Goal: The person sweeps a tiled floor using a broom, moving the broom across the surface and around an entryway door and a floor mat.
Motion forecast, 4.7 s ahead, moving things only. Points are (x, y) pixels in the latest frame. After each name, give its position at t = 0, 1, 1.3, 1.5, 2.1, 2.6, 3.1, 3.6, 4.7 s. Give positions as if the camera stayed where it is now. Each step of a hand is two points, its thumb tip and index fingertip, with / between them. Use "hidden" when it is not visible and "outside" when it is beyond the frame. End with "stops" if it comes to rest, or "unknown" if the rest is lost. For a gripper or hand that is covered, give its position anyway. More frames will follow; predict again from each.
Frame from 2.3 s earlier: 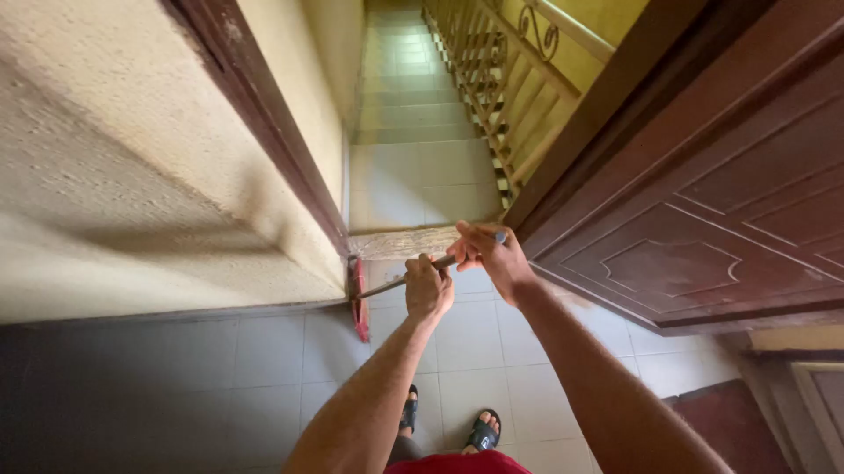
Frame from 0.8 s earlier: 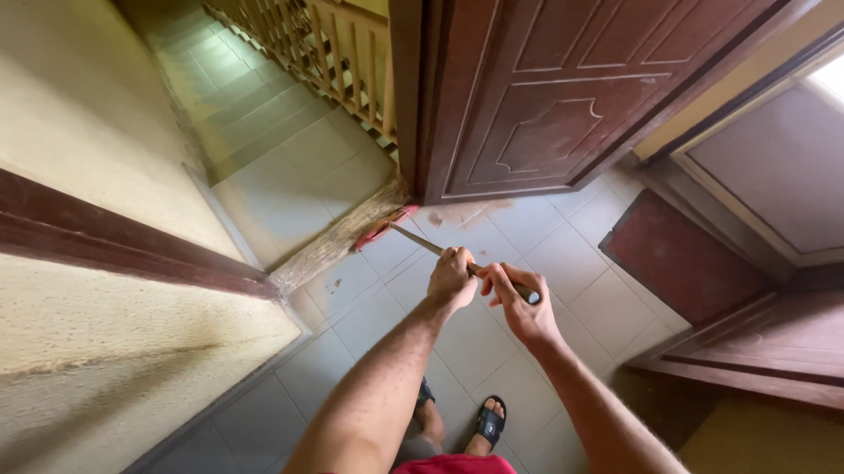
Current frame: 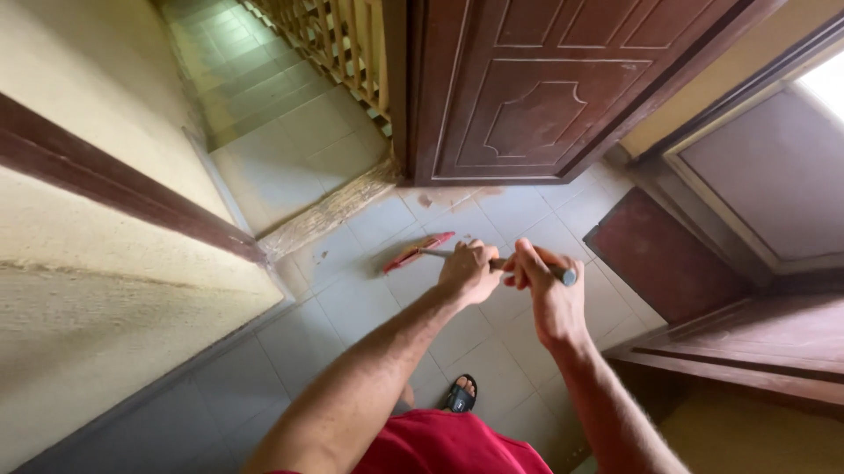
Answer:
broom with red head and wooden handle: (440, 254) (427, 241) (431, 259) (405, 237) (346, 224) (365, 232) (393, 264) (411, 288) (312, 301)
left hand: (500, 272)/(495, 263) (485, 272)/(479, 263) (481, 277)/(479, 272) (461, 259)/(460, 252) (398, 250)/(398, 246) (409, 262)/(410, 255) (433, 291)/(433, 286) (449, 302)/(452, 294) (367, 321)/(362, 312)
right hand: (524, 243)/(514, 280) (512, 272)/(495, 280) (518, 271)/(510, 294) (501, 264)/(494, 284) (425, 258)/(424, 277) (438, 270)/(430, 287) (464, 314)/(463, 332) (484, 323)/(480, 341) (357, 354)/(362, 373)

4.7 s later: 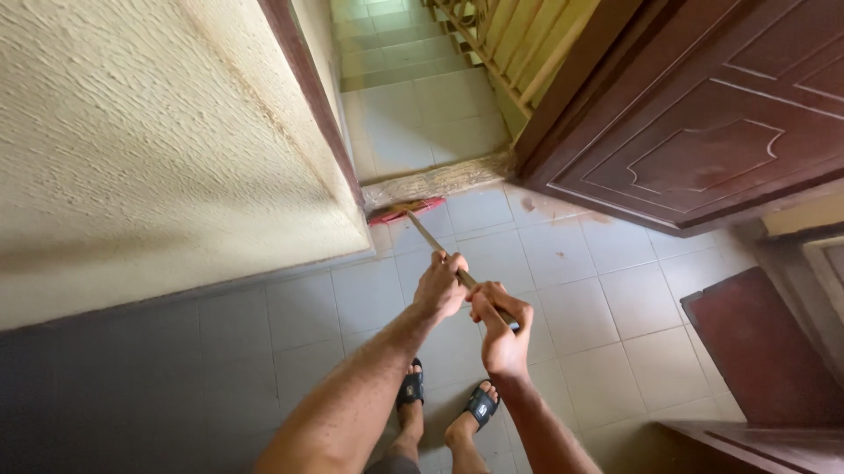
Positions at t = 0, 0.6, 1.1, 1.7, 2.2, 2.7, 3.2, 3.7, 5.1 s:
broom with red head and wooden handle: (431, 240) (413, 237) (400, 229) (443, 267) (419, 224) (414, 197) (481, 240) (548, 269) (638, 192)
left hand: (466, 281)/(463, 272) (461, 275)/(461, 272) (437, 274)/(433, 269) (497, 311)/(490, 307) (469, 266)/(467, 260) (454, 242)/(443, 221) (523, 283)/(518, 275) (603, 304)/(588, 296) (649, 246)/(633, 206)
right hand: (482, 299)/(481, 320) (480, 287)/(471, 305) (429, 293)/(428, 308) (518, 343)/(506, 353) (481, 274)/(474, 295) (450, 240)/(443, 254) (571, 299)/(561, 315) (688, 326)/(670, 346) (693, 218)/(681, 228)

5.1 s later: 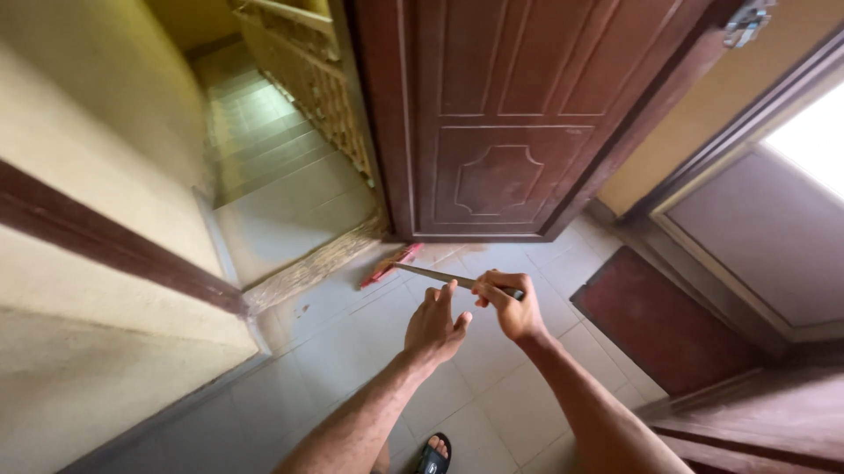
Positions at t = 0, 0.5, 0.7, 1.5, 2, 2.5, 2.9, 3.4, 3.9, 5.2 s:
broom with red head and wooden handle: (435, 275) (588, 305) (649, 321) (742, 241) (752, 249) (765, 273) (788, 319) (791, 358) (789, 362) (824, 346)
brown paneled door with lever handle: (527, 92) (527, 92) (527, 92) (527, 92) (576, 17) (581, 24) (574, 43) (554, 66) (537, 78) (375, 189)
left hand: (467, 315)/(449, 281) (566, 312)/(560, 281) (618, 299)/(614, 277) (843, 117)/(813, 107) (835, 83)/(817, 48) outside/(811, 75) outside/(804, 131) (819, 195)/(744, 211) (698, 212)/(674, 219) (843, 349)/(838, 328)
right hand: (482, 286)/(478, 297) (650, 322)/(632, 331) (709, 327)/(697, 350) (825, 203)/(794, 229) outside/(810, 239) outside/(835, 248) outside outside outside outside

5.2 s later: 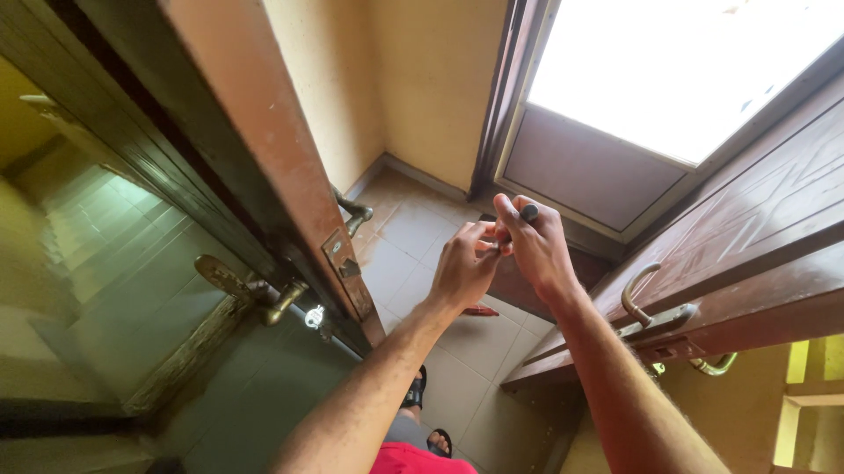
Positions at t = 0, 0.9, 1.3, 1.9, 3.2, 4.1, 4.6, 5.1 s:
broom with red head and wooden handle: (491, 248) (440, 245) (420, 230) (412, 182) (362, 71) (391, 85) (417, 108) (435, 132)
left hand: (503, 243)/(502, 227) (457, 240)/(454, 234) (433, 222)/(431, 220) (418, 189)/(421, 181) (405, 76)/(394, 79) (434, 105)/(430, 107) (463, 131)/(457, 139) (484, 160)/(473, 165)
right hand: (501, 198)/(504, 230) (444, 197)/(449, 228) (421, 181)/(429, 214) (415, 139)/(419, 165) (400, 30)/(412, 43) (447, 43)/(454, 56) (486, 83)/(486, 103) (506, 112)/(496, 130)

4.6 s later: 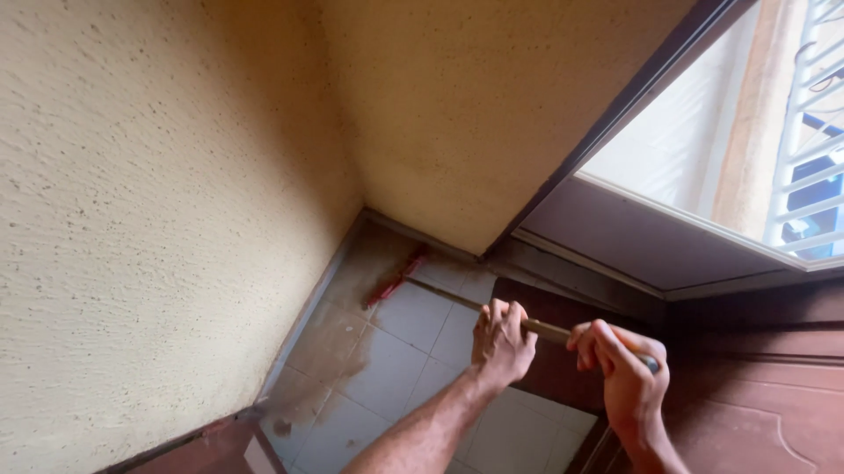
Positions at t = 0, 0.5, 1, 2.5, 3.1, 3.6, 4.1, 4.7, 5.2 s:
broom with red head and wooden handle: (462, 302) (500, 357) (520, 360) (440, 404) (449, 291) (468, 291) (439, 351) (422, 358) (375, 336)
left hand: (534, 321)/(521, 324) (577, 384)/(557, 387) (580, 394)/(564, 391) (524, 397)/(501, 413) (463, 267)/(448, 285) (475, 272)/(463, 289) (519, 367)/(500, 389) (501, 363)/(490, 364) (443, 336)/(430, 344)
right hand: (604, 322)/(611, 368) (655, 399)/(644, 445) (655, 460)/(620, 473) outside (486, 283)/(501, 323) (511, 275)/(519, 314) (565, 405)/(550, 444) (528, 383)/(531, 436) (444, 392)/(445, 416)

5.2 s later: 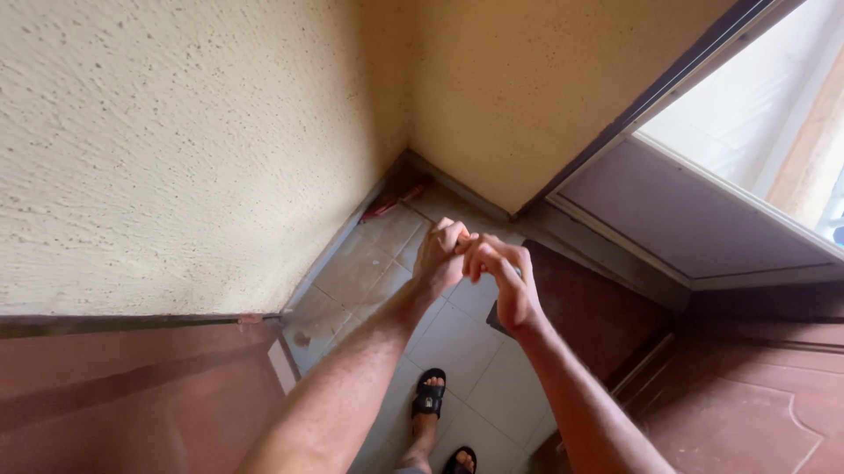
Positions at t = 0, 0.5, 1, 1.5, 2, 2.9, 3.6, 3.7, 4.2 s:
broom with red head and wooden handle: (422, 216) (437, 290) (396, 300) (334, 329) (367, 367) (281, 382) (313, 405) (300, 384) (309, 351)
left hand: (478, 238)/(464, 245) (505, 318)/(488, 328) (466, 305)/(449, 311) (410, 328)/(395, 331) (445, 354)/(429, 361) (361, 379)/(353, 374) (405, 381)/(394, 393) (385, 361)/(378, 361) (371, 361)/(362, 336)
right hand: (488, 252)/(482, 279) (517, 375)/(513, 386) (472, 354)/(482, 368) (405, 380)/(411, 390) (445, 408)/(447, 429) (352, 431)/(349, 439) (396, 455)/outside (375, 430)/(388, 449) (380, 380)/(375, 389)

